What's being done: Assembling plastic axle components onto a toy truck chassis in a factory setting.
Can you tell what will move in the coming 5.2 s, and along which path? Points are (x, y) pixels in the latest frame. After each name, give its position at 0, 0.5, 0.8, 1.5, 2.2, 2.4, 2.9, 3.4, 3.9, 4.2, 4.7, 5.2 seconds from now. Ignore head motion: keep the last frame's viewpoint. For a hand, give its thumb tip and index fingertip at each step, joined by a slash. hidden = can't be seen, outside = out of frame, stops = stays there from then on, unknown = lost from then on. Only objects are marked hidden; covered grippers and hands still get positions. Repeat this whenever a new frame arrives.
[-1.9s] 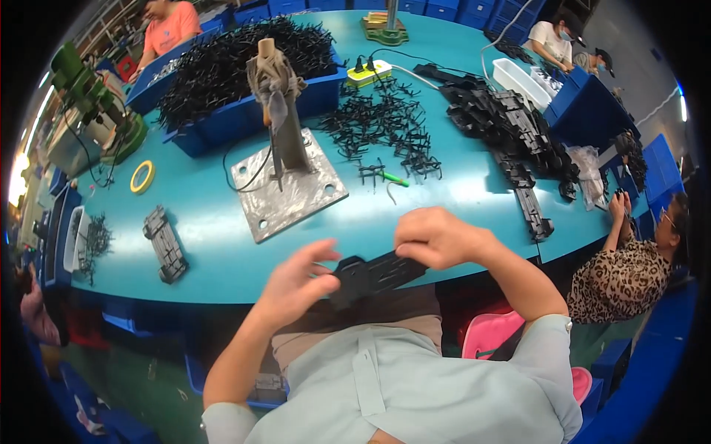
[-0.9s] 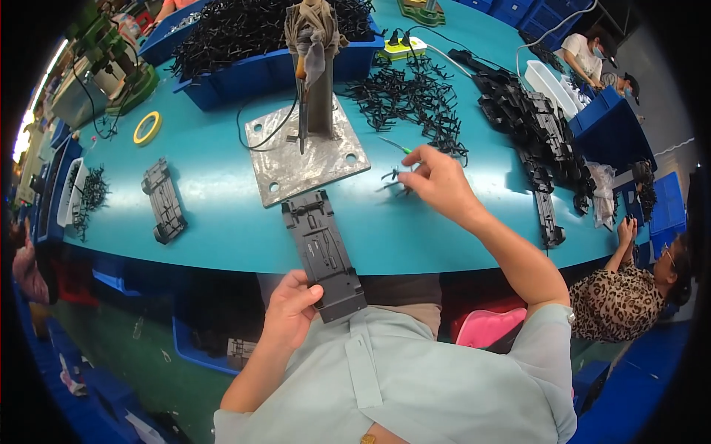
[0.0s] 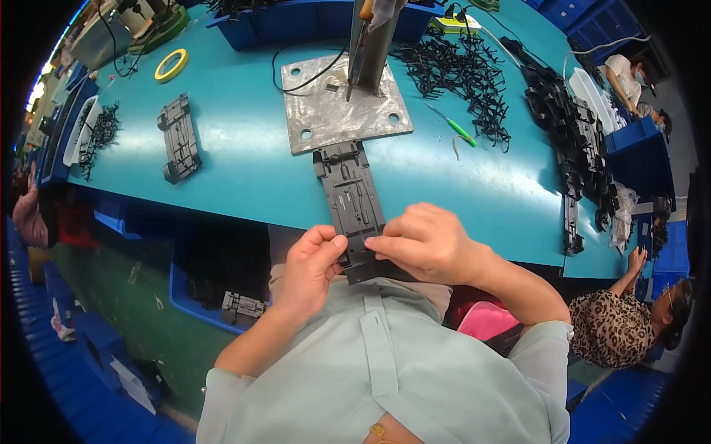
black plastic toy truck chassis: (354, 209) (355, 211) (351, 210) (317, 204) (313, 198) (313, 199) (310, 199) (318, 198) (405, 186) (407, 180) (389, 157) (379, 121)
small black plastic axle piece: (359, 242) (353, 248) (352, 249) (343, 247) (337, 247) (336, 247) (336, 248) (329, 243) (375, 214) (380, 203) (365, 175) (355, 133)
left hand: (339, 237)/(341, 234) (343, 239)/(344, 237) (338, 243)/(344, 239) (320, 241)/(315, 236) (320, 245)/(315, 236) (318, 246)/(313, 237) (316, 250)/(309, 240) (320, 253)/(307, 247) (383, 264)/(372, 222) (338, 197)/(340, 182) (323, 162)/(346, 169) (313, 121)/(337, 129)
right hand: (387, 252)/(376, 243) (379, 254)/(369, 250) (376, 257)/(367, 251) (369, 244)/(367, 229) (353, 239)/(356, 244) (352, 240)/(357, 246) (349, 240)/(359, 247) (346, 235)/(353, 231) (389, 216)/(374, 225) (402, 200)/(392, 216) (387, 170)/(367, 179) (377, 129)/(353, 140)

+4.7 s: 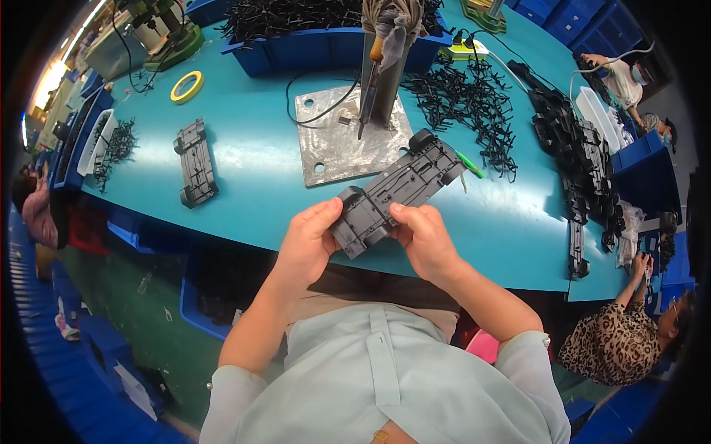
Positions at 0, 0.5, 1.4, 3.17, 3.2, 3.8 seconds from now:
black plastic toy truck chassis: (398, 192) (388, 157) (388, 144) stops
small black plastic axle piece: (374, 209) (366, 168) (368, 156) stops
left hand: (334, 197)/(357, 202) (326, 156)/(348, 163) (326, 143)/(345, 149) stops
right hand: (396, 205)/(376, 213) (386, 165)/(364, 175) (387, 154)/(365, 156) stops

